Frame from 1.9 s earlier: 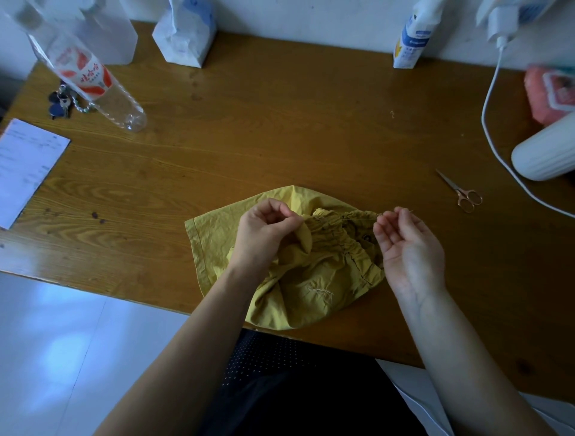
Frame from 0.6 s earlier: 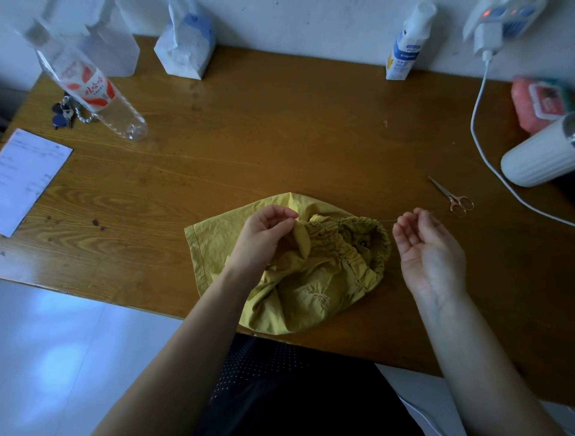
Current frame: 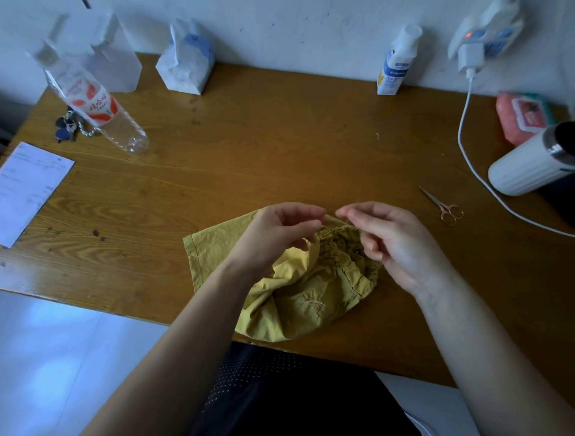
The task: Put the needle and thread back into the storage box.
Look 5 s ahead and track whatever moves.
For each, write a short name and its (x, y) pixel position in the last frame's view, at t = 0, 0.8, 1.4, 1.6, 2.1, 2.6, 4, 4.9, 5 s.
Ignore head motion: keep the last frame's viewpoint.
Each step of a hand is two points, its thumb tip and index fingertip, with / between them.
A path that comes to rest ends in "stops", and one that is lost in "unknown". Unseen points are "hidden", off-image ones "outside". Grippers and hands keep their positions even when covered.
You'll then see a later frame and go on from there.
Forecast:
sewing needle with thread: (331, 217) (308, 178) (296, 149) (297, 149) (291, 147) (271, 126) (261, 121) stops
small rose-gold scissors: (443, 207) (443, 207) (445, 203) (444, 203) (409, 217) (352, 236) (334, 236) (325, 233) (325, 232)
left hand: (319, 226)/(327, 214) (307, 196)/(310, 197) (297, 166)/(303, 165) (298, 166)/(303, 165) (294, 163)/(299, 164) (275, 143)/(279, 142) (267, 140)/(269, 139) stops
right hand: (350, 217)/(338, 215) (370, 201)/(363, 200) (453, 208)/(451, 202) (453, 211)/(451, 201) (407, 230)/(415, 216) (350, 260)/(342, 253) (330, 247)/(332, 229) (323, 242)/(327, 234) (325, 242)/(327, 235)

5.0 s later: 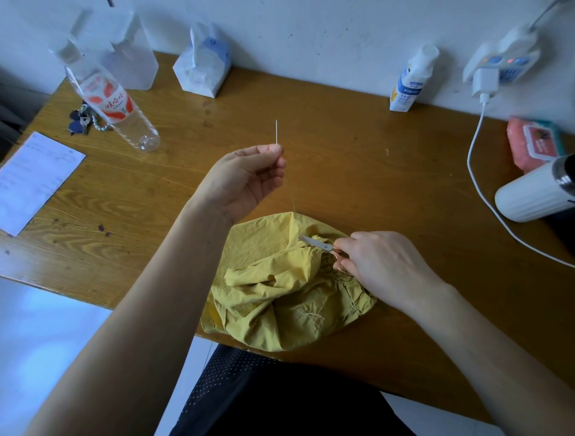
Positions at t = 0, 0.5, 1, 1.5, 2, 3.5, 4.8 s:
sewing needle with thread: (276, 133) (275, 154) (271, 208) (245, 257) (109, 375) hidden outside
small rose-gold scissors: (330, 248) (335, 248) (335, 236) (316, 250) (194, 359) outside outside
left hand: (280, 152)/(284, 150) (279, 170)/(281, 170) (273, 225)/(280, 226) (251, 272)/(259, 273) (123, 389)/(128, 390) outside outside
right hand: (329, 257)/(331, 250) (329, 260)/(319, 242) (333, 252)/(325, 239) (317, 269)/(304, 261) (196, 370)/(181, 369) outside outside

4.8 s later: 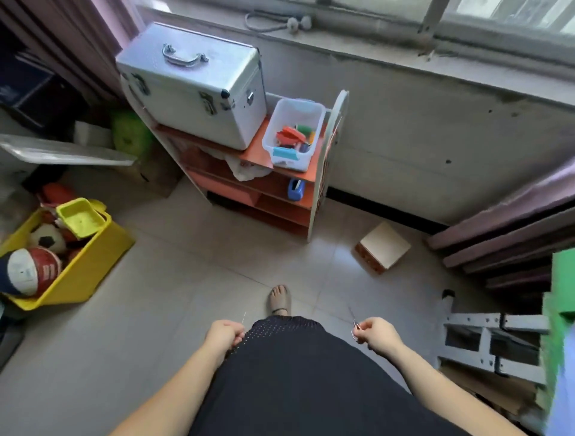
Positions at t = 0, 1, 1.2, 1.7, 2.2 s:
sewing needle with thread: (243, 319) hidden hidden (283, 122) hidden
small rose-gold scissors: (356, 324) (296, 120) (299, 117) (297, 142) (293, 143)
left hand: (239, 334)/(241, 334) (265, 113)/(267, 113) (279, 114)/(281, 111) (280, 131)/(281, 127) (273, 131)/(282, 136)
right hand: (357, 335)/(359, 342) (294, 129)/(294, 125) (296, 120)/(298, 119) (296, 142)/(298, 148) (302, 141)/(300, 145)

